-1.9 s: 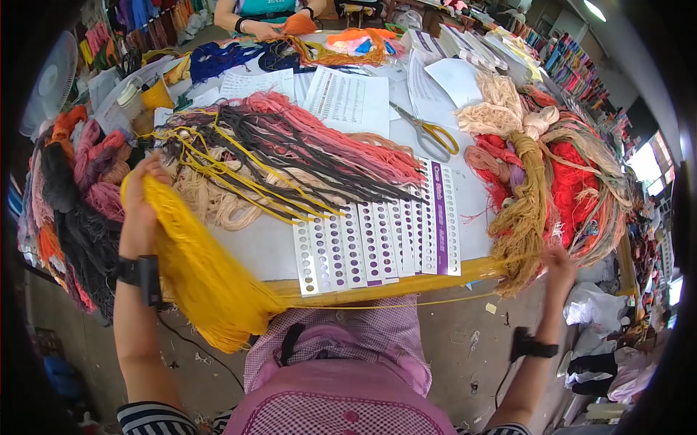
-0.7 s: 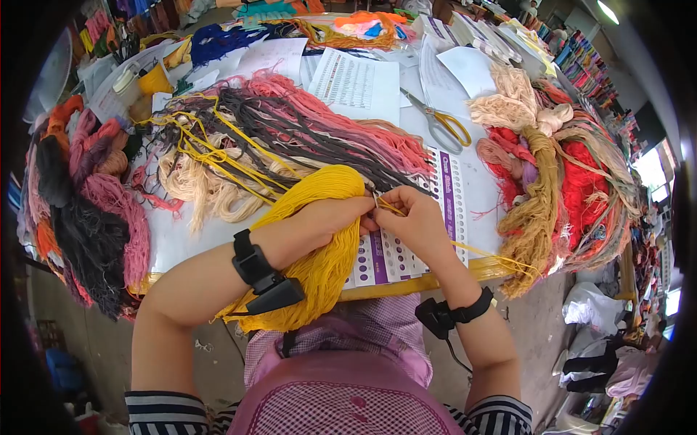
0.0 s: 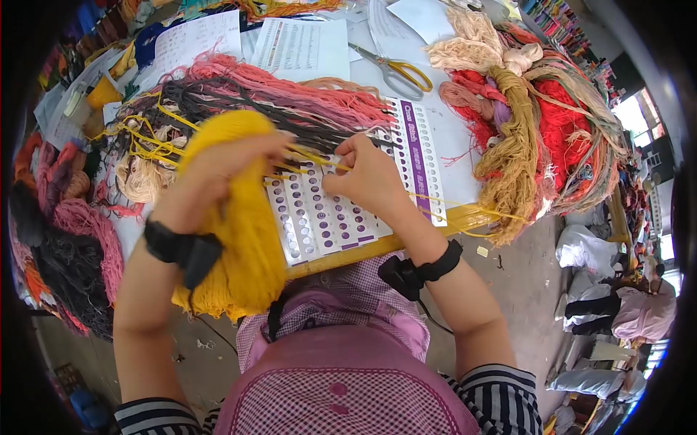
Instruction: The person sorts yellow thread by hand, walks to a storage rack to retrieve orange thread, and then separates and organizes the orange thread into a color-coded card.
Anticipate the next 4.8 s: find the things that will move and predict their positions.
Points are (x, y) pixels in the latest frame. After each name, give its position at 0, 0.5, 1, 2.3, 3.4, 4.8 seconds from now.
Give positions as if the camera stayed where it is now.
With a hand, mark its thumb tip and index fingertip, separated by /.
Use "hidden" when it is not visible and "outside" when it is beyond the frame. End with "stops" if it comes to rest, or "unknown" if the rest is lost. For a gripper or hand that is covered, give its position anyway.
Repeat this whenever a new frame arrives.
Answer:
yellow thread skein: (237, 212) (139, 221) (265, 226) (177, 255) (286, 218) (229, 228)
yellow thread strand: (321, 161) (244, 150) hidden hidden hidden hidden
yellow thread strand: hidden hidden (316, 162) (465, 242) (365, 161) hidden
left hand: (286, 140)/(283, 147) (115, 113)/(127, 105) (264, 128)/(343, 148) (61, 159)/(76, 148) (344, 152)/(346, 163) (206, 109)/(295, 117)
right hand: (330, 183)/(347, 153) (340, 151)/(343, 147) (336, 178)/(323, 179) (610, 187)/(602, 192) (353, 169)/(356, 156) (285, 169)/(272, 174)

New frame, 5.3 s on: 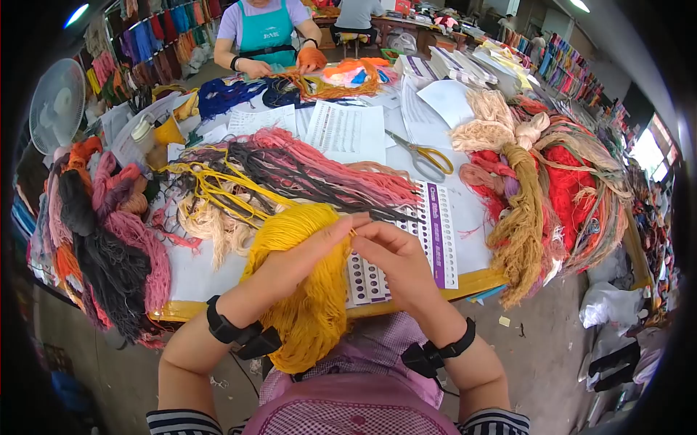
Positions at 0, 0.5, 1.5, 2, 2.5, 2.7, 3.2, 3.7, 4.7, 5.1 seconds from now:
yellow thread skein: (305, 277) (300, 276) (294, 280) (285, 285) (220, 295) (186, 305) (335, 274) (345, 273) (341, 272) (213, 256)
yellow thread strand: hidden (349, 229) (349, 231) (356, 234) (417, 274) (493, 329) (476, 262) (465, 259) (403, 236) (313, 206)
left hand: (341, 224)/(364, 217) (331, 227)/(351, 225) (338, 239)/(351, 230) (337, 252)/(344, 228) (137, 211)/(139, 209) (86, 223)/(100, 201) (385, 214)/(387, 221) (391, 226)/(393, 235) (397, 237)/(399, 241) (215, 154)/(214, 161)
right hand: (360, 243)/(352, 241) (357, 249)/(349, 249) (367, 236)/(361, 238) (350, 256)/(343, 247) (531, 268)/(530, 269) (613, 261)/(613, 261) (410, 231)/(410, 227) (403, 230)/(406, 229) (389, 247)/(399, 225) (392, 246)/(399, 224)

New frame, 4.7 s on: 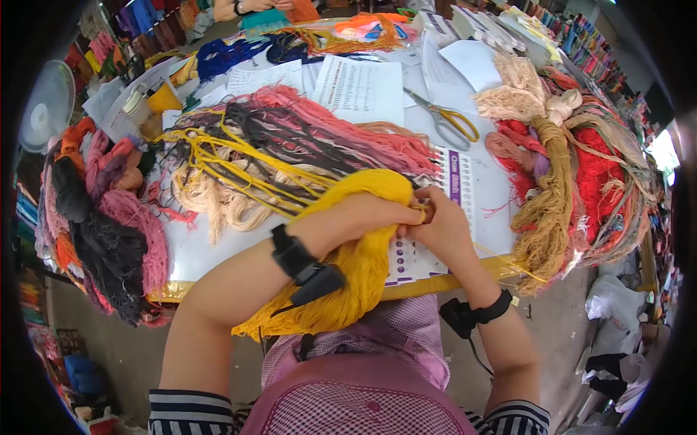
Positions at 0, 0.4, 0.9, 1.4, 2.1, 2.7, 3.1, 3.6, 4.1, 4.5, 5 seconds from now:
yellow thread skein: (348, 252) (207, 233) (284, 252) (303, 258) (189, 276) (360, 252) (360, 243) (356, 235) (266, 227) (206, 223) (319, 263)
yellow thread strand: (423, 213) (318, 175) hidden hidden hidden hidden hidden hidden hidden hidden hidden
yellow thread strand: hidden hidden hidden (370, 209) (505, 311) (508, 257) (501, 253) (435, 204) (363, 176) (337, 167) hidden
left hand: (416, 215)/(418, 218) (205, 119)/(204, 127) (274, 148)/(343, 162) (357, 220)/(378, 213) (115, 159)/(136, 142) (422, 196)/(421, 206) (425, 189)/(425, 197) (414, 180)/(423, 182) (278, 136)/(275, 139) (185, 117)/(200, 119) (337, 169)/(399, 192)
right hand: (405, 224)/(418, 198) (409, 223)/(418, 197) (352, 213)/(336, 209) (387, 235)/(376, 237) (627, 257)/(626, 261) (434, 203)/(433, 203) (432, 211)/(436, 202) (424, 216)/(434, 199) (423, 216)/(435, 196) (418, 214)/(441, 172) (392, 229)/(380, 230)

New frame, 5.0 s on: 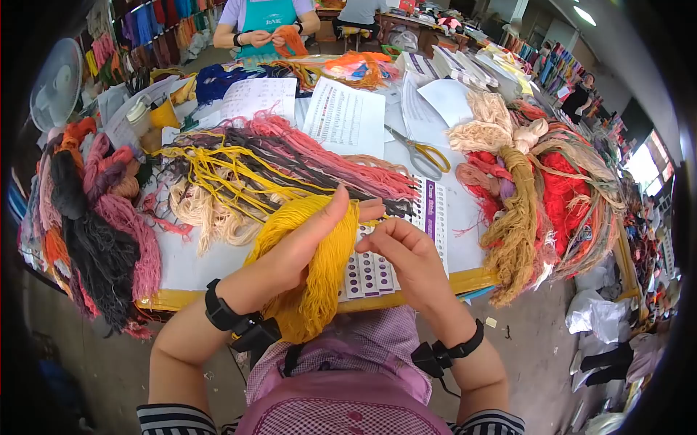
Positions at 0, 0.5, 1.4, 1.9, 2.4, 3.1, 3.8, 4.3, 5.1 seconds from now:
yellow thread skein: (316, 263) (309, 260) (307, 261) (242, 273) (279, 234) (352, 264) (356, 260) (354, 265) (269, 241)
yellow thread strand: hidden (373, 217) (367, 224) (410, 311) (517, 270) (485, 271) (425, 223) (428, 229) hidden
left hand: (335, 185)/(381, 207) (351, 216)/(372, 210) (361, 238)/(363, 227) (213, 170)/(226, 161) (315, 188)/(331, 175) (410, 218)/(407, 229) (409, 218)/(410, 225) (423, 231)/(421, 237) (268, 140)/(314, 162)
right hand: (376, 236)/(366, 238) (379, 238)/(368, 236) (373, 238)/(367, 241) (480, 281)/(479, 281) (559, 241)/(558, 241) (428, 224)/(426, 227) (417, 229)/(419, 223) (410, 237)/(426, 212) (372, 220)/(363, 223)

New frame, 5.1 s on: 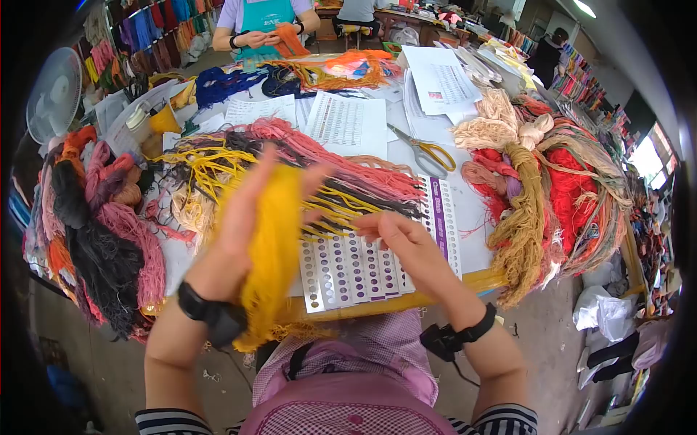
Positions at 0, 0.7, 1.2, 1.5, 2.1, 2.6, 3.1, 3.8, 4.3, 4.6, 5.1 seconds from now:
yellow thread skein: (270, 250) (317, 270) (195, 288) (309, 231) (378, 273) (382, 268) (379, 271) (343, 261) (316, 253) (298, 255) (290, 258)
yellow thread strand: hidden (370, 226) (493, 319) (539, 262) (490, 261) (491, 260) (445, 232) (403, 221) (378, 198) (367, 197) (392, 200)
left hand: (266, 147)/(315, 167) (348, 218)/(377, 224) (152, 180)/(163, 176) (344, 132)/(362, 137) (429, 217)/(426, 223) (433, 218)/(434, 224) (442, 237)/(437, 238) (386, 199)/(381, 218) (325, 158)/(347, 160) (313, 159)/(330, 163) (314, 169)/(321, 171)
right hand: (376, 225)/(367, 228) (389, 242)/(382, 251) (589, 280)/(590, 282) (569, 222)/(565, 221) (437, 225)/(436, 227) (435, 231)/(437, 223) (424, 239)/(440, 214) (419, 232)/(431, 223) (416, 232)/(428, 225) (416, 231)/(428, 226) (471, 223)/(474, 230)

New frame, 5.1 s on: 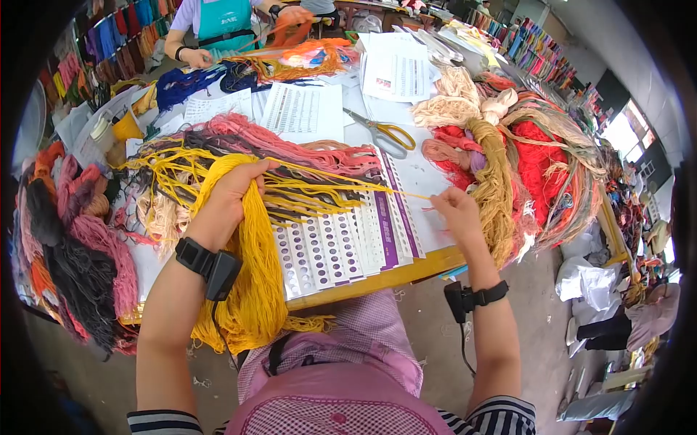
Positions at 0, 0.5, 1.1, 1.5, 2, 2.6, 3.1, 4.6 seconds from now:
yellow thread skein: (251, 250) (244, 244) (144, 259) (161, 256) (196, 274) (285, 373) (213, 382) (224, 293)
yellow thread strand: (348, 183) (322, 181) (297, 182) hidden hidden hidden hidden hidden
left hand: (267, 159)/(275, 160) (248, 149)/(252, 154) (123, 175)/(124, 161) (165, 190)/(176, 176) (216, 219)/(231, 209) (312, 307)/(395, 360) outside/(283, 397) (221, 292)/(215, 275)
right hand: (434, 200)/(437, 206) (376, 224)/(389, 218) (389, 210)/(396, 198) (446, 161)/(446, 168) (390, 255)/(381, 226) (323, 329)/(304, 260) (277, 380)/(239, 343) (229, 280)/(248, 253)

